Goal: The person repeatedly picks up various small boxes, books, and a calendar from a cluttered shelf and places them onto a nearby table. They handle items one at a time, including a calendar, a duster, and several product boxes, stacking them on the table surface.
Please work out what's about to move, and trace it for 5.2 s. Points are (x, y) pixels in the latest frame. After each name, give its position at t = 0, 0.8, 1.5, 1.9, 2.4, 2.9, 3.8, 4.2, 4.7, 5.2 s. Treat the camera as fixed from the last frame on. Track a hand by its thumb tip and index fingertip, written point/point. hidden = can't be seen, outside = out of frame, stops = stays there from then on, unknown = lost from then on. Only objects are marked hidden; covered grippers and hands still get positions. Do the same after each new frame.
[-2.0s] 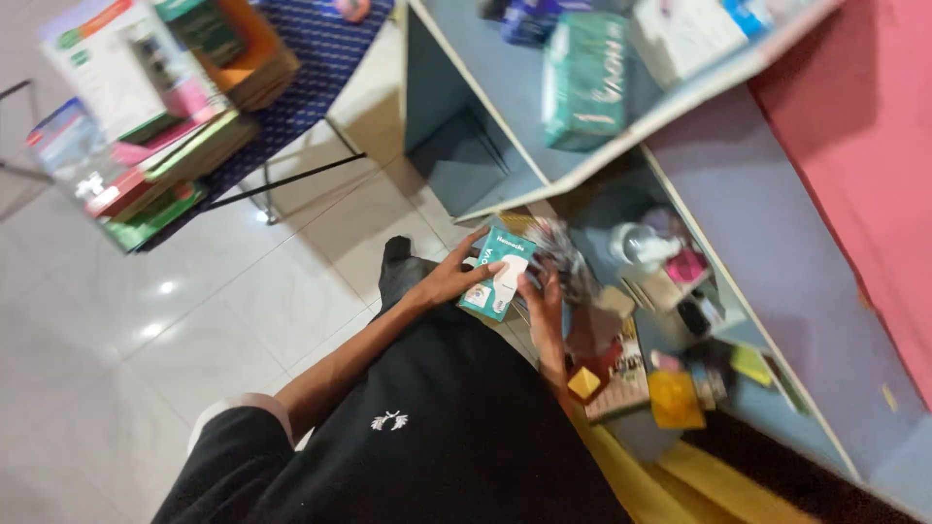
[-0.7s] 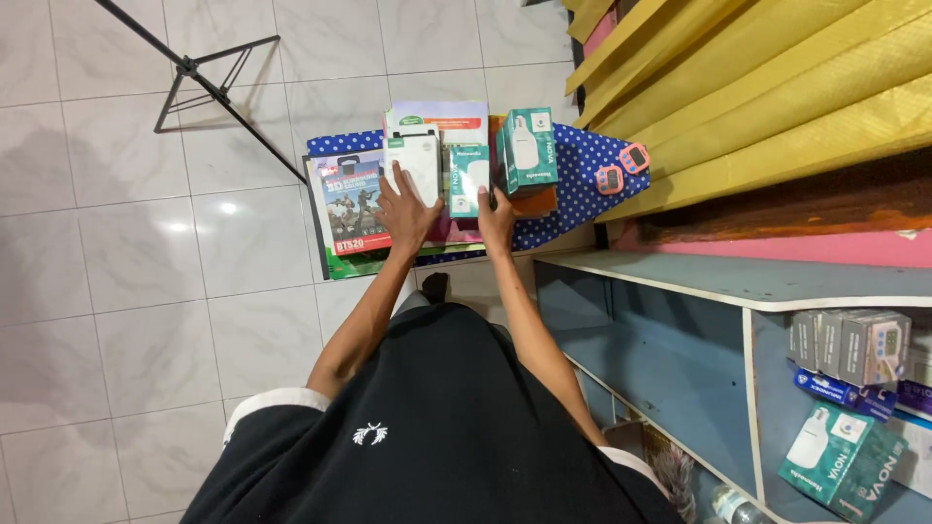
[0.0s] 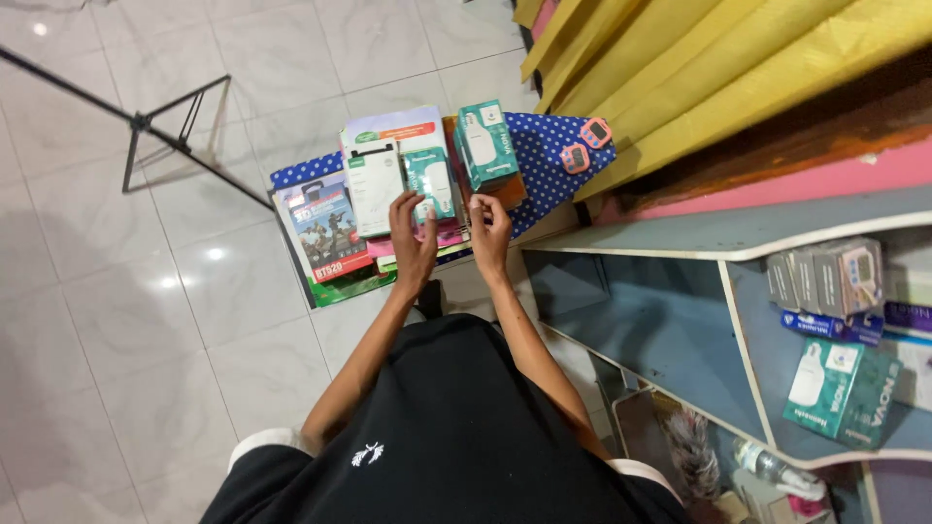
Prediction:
large teal NOVA box: (840, 392) (840, 392) (840, 392) (840, 392) (876, 379) (758, 442) (484, 274) (436, 185) (444, 189) (444, 189)
left hand: (430, 211)/(420, 197) (469, 195)/(467, 178) (460, 185)/(451, 165) (591, 278)/(587, 263) (763, 413)/(759, 401) (709, 384)/(723, 376) (475, 301)/(460, 268) (428, 205)/(417, 186) (382, 204)/(376, 192) (381, 243)/(398, 260)
right hand: (475, 201)/(470, 200) (501, 312)/(486, 291) (454, 353)/(435, 318) (643, 335)/(636, 327) (827, 412)/(931, 440) outside/(880, 492) (498, 305)/(500, 271) (444, 206)/(452, 183) (488, 190)/(474, 187) (486, 191)/(483, 189)

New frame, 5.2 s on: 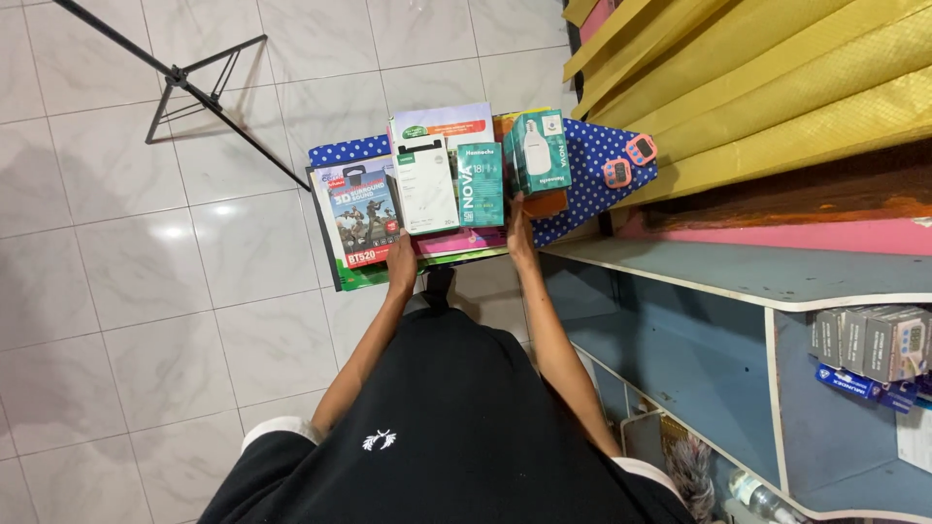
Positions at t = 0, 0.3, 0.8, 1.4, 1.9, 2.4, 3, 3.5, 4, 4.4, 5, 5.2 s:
large teal NOVA box: (479, 185) (479, 185) (479, 194) (485, 174) (502, 171) stops
small grey digital timer box: (883, 301) (883, 301) (883, 301) (883, 301) (883, 301) (883, 301) (883, 301) (883, 301) (920, 329) outside (553, 369) (526, 290)
left hand: (403, 230)/(416, 250) (409, 236)/(418, 258) (450, 204)/(443, 180) (475, 183)/(461, 160) (450, 196)/(437, 173) (565, 362)/(561, 367) (668, 495)/(668, 498) (783, 488)/(792, 448) (775, 416)/(772, 382) (700, 433)/(703, 401) (551, 379)/(530, 340) (519, 314)/(505, 289)
right hand: (521, 196)/(515, 190) (520, 209)/(522, 197) (503, 234)/(510, 207) (500, 217)/(514, 200) (534, 275)/(544, 254) (649, 454)/(634, 425) outside outside (895, 368)/outside (910, 438)/outside (563, 387)/(583, 354) (538, 297)/(548, 279)

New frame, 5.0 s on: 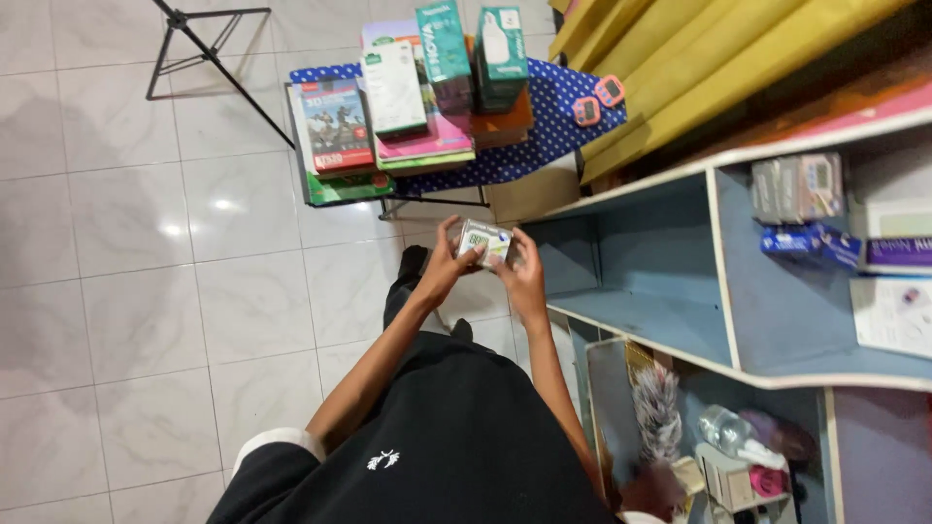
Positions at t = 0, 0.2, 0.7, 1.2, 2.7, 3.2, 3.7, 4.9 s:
small grey digital timer box: (484, 243) (464, 182) (449, 138) (444, 131) (444, 131) (444, 131) hidden hidden
small grey digital timer box: (814, 186) (814, 186) (814, 186) (814, 186) (793, 198) (498, 253) (451, 153) (450, 125)
left hand: (479, 247)/(463, 219) (456, 199)/(445, 183) (453, 175)/(451, 164) (465, 209)/(459, 223) (688, 197)/(697, 177) (489, 254)/(473, 227) (442, 173)/(432, 153) (441, 183)/(437, 159)
right hand: (493, 261)/(514, 231) (479, 194)/(489, 181) (468, 143)/(475, 137) (520, 205)/(529, 204) (745, 230)/(813, 205) (507, 276)/(525, 244) (466, 173)/(473, 160) (509, 202)/(522, 194)

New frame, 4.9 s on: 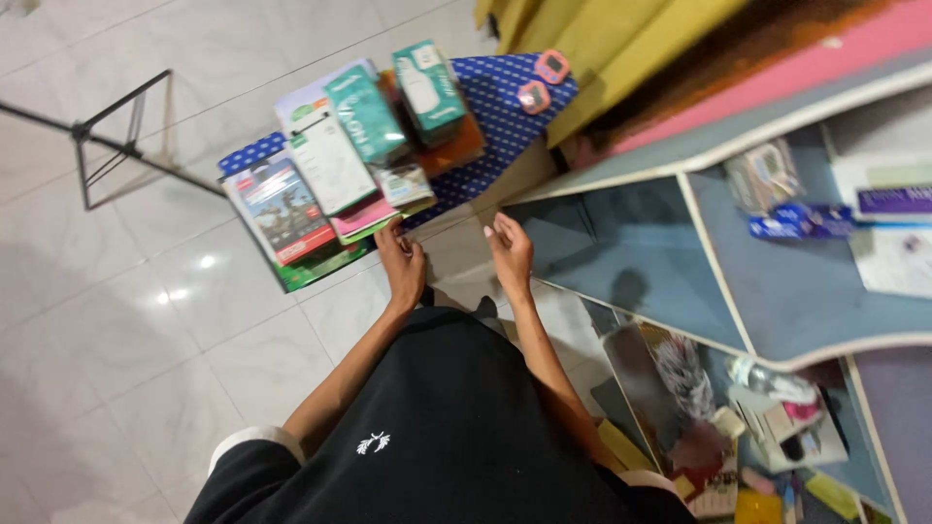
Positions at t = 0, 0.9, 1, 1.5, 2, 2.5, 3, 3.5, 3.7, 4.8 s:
small grey digital timer box: (770, 172) (773, 140) (764, 133) (768, 173) (545, 290) (445, 239) (410, 188) (418, 181) (418, 182) (385, 158)
small grey digital timer box: (743, 182) (743, 182) (743, 182) (743, 182) (743, 182) (743, 182) (743, 182) (743, 182) (743, 182) (767, 149)
left hand: (416, 240)/(403, 217) (724, 159)/(707, 134) (719, 154)/(702, 131) (697, 186)/(676, 148) (537, 309)/(520, 273) (439, 264)/(420, 242) (406, 211)/(384, 190) (407, 204)/(388, 184) (408, 206)/(387, 185) (722, 183)/(730, 150)
right hand: (489, 231)/(499, 215) (742, 174)/(822, 121) (737, 173)/(807, 122) (745, 219)/(811, 172) (565, 308)/(577, 269) (466, 248)/(467, 240) (426, 191)/(432, 180) (431, 185)/(438, 173) (431, 187)/(438, 172) (732, 183)/(762, 160)

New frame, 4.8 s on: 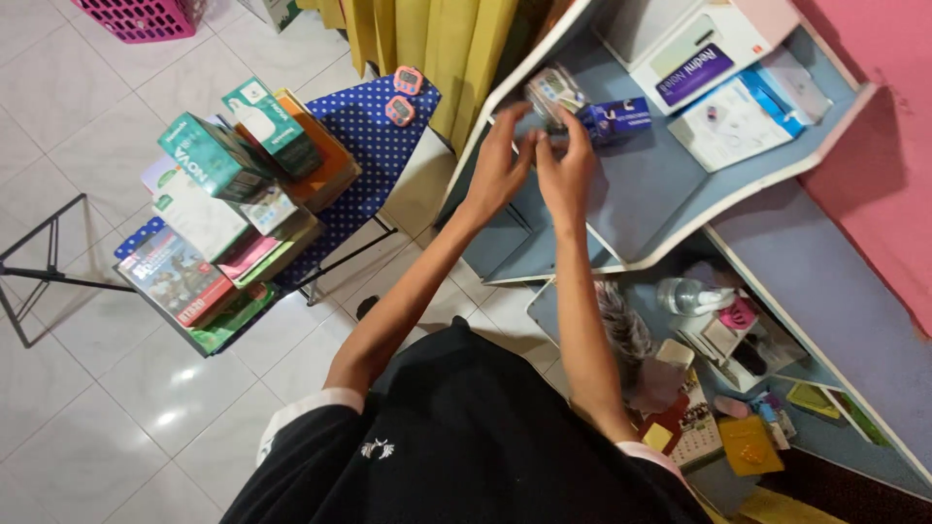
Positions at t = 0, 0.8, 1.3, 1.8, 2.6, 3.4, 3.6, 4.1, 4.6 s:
small grey digital timer box: (555, 96) (574, 99) (569, 107) (567, 106) (352, 270) (265, 203) (267, 199) (261, 193) (261, 193)
left hand: (529, 135)/(523, 105) (553, 86)/(541, 94) (552, 84)/(534, 89) (546, 85)/(533, 87) (346, 287)/(337, 277) (273, 230)/(245, 211) (275, 226)/(249, 207) (286, 230)/(291, 245) (538, 191)/(540, 160)
right hand: (542, 135)/(560, 108) (577, 129)/(588, 100) (581, 118)/(590, 102) (581, 106)/(583, 105) (373, 273)/(377, 258) (287, 206)/(295, 189) (287, 199)/(298, 182) (408, 214)/(424, 201) (613, 193)/(648, 187)

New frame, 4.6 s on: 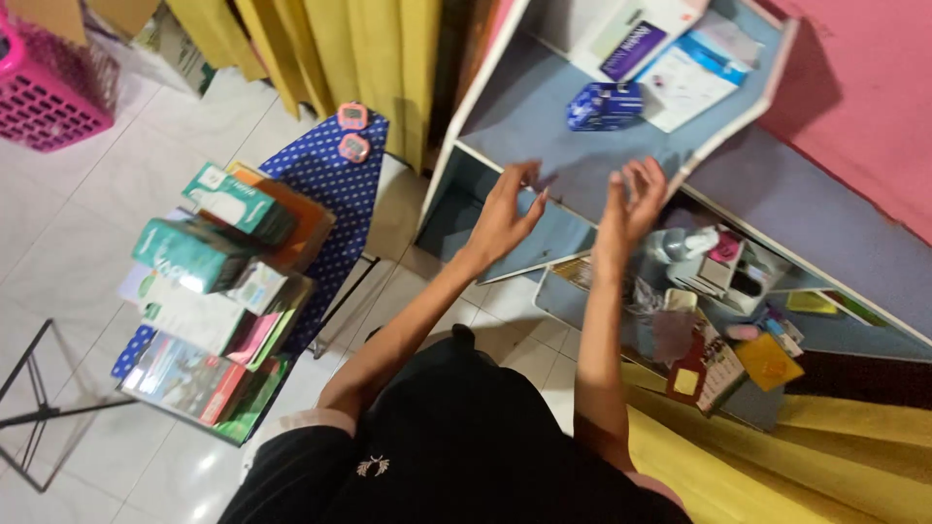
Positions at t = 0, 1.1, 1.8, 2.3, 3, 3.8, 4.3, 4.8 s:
white iPhone box: (571, 17) outside (598, 41) (330, 338) (178, 367) (192, 363) (191, 355) (156, 369)
left hand: (542, 198)/(534, 166) (538, 104)/(528, 84) (483, 174)/(466, 140) (361, 360)/(318, 328) (185, 384)/(169, 386) (209, 379)/(190, 385) (207, 375)/(192, 373) (184, 392)/(162, 387)
right hand: (615, 176)/(647, 159) outside (660, 16)/outside (342, 282)/(348, 249) (219, 355)/(216, 337) (228, 357)/(228, 337) (235, 357)/(233, 334) (259, 358)/(259, 336)

